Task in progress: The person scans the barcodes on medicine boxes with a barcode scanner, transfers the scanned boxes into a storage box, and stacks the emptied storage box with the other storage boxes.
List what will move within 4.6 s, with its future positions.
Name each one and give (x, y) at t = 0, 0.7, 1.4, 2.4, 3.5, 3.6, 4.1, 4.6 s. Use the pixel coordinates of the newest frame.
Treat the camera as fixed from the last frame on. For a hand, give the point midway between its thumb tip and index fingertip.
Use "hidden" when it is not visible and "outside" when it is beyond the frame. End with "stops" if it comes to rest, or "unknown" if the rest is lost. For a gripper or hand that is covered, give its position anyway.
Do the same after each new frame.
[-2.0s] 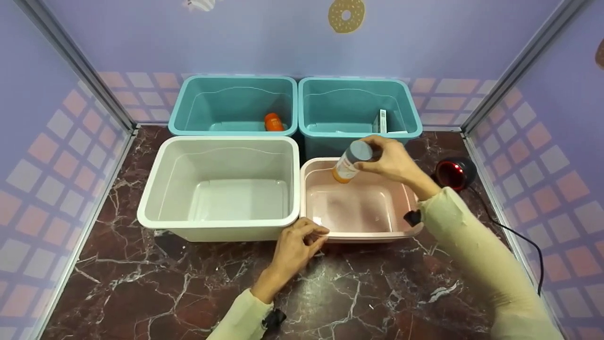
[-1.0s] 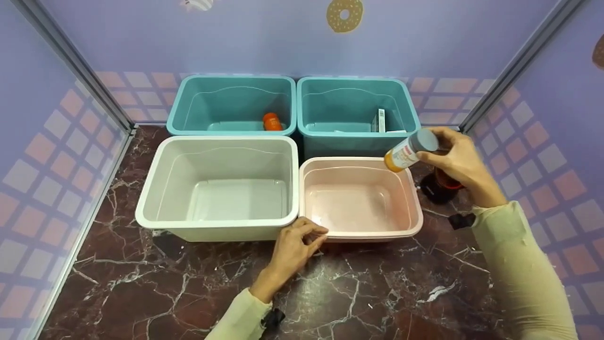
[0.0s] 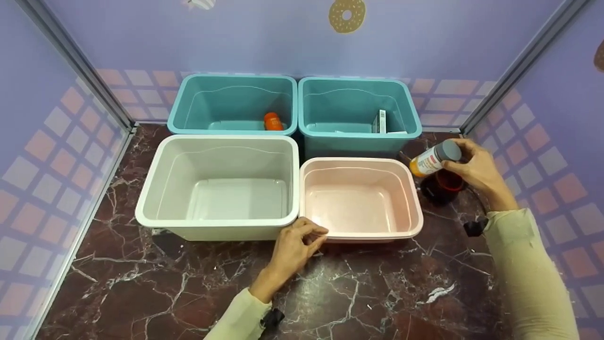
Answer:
medicine bottle with gray cap: (433, 160) (435, 167) (436, 167) (423, 154) (380, 141) (376, 138) (356, 128) (343, 118)
right hand: (441, 149) (442, 157) (443, 156) (430, 145) (388, 131) (384, 129) (365, 119) (350, 109)

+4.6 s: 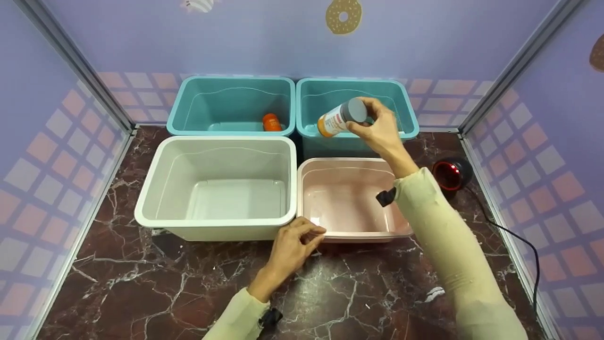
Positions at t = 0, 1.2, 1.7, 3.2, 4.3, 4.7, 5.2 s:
medicine bottle with gray cap: (340, 118) (303, 109) (293, 109) (280, 116) (274, 117) (268, 116) (255, 122)
right hand: (347, 109) (307, 101) (295, 102) (278, 110) (274, 112) (271, 112) (265, 120)

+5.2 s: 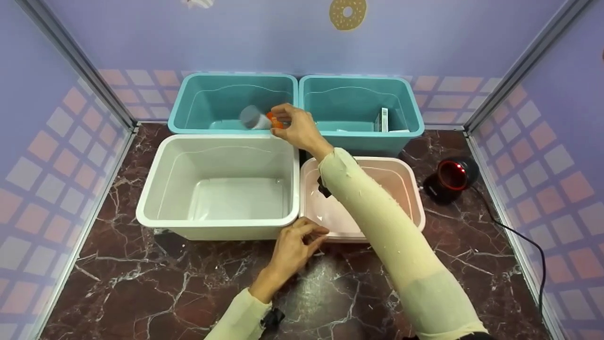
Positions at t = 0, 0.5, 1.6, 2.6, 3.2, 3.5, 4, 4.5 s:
right hand: (268, 118) (272, 118) (303, 135) (352, 157) (377, 163) (388, 165) (403, 169) (409, 173)

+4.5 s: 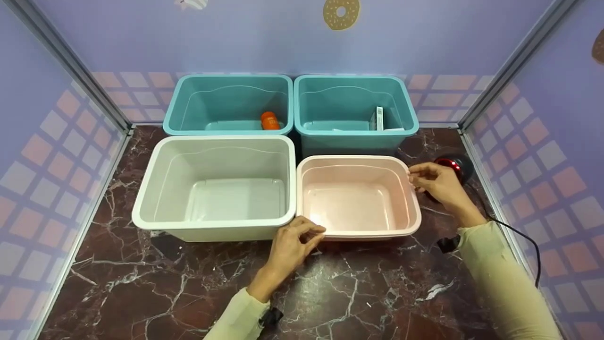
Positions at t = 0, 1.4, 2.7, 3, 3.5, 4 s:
pink plastic storage box: (358, 197) (359, 200) (376, 184) (372, 177) (362, 169) (336, 161)
left hand: (322, 230) (321, 230) (328, 219) (320, 216) (304, 209) (275, 201)
right hand: (404, 171) (408, 177) (438, 153) (437, 147) (432, 136) (411, 128)

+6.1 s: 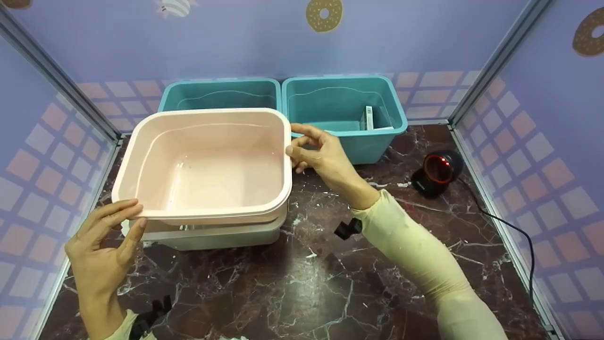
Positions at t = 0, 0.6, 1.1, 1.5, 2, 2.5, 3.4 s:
pink plastic storage box: (206, 169) (202, 177) (206, 185) (209, 188) (211, 191) stops
left hand: (140, 211) (138, 219) (149, 224) (157, 227) (162, 228) (161, 228) (182, 203)
right hand: (283, 135) (274, 145) (274, 154) (275, 159) (276, 164) (277, 165) (304, 162)

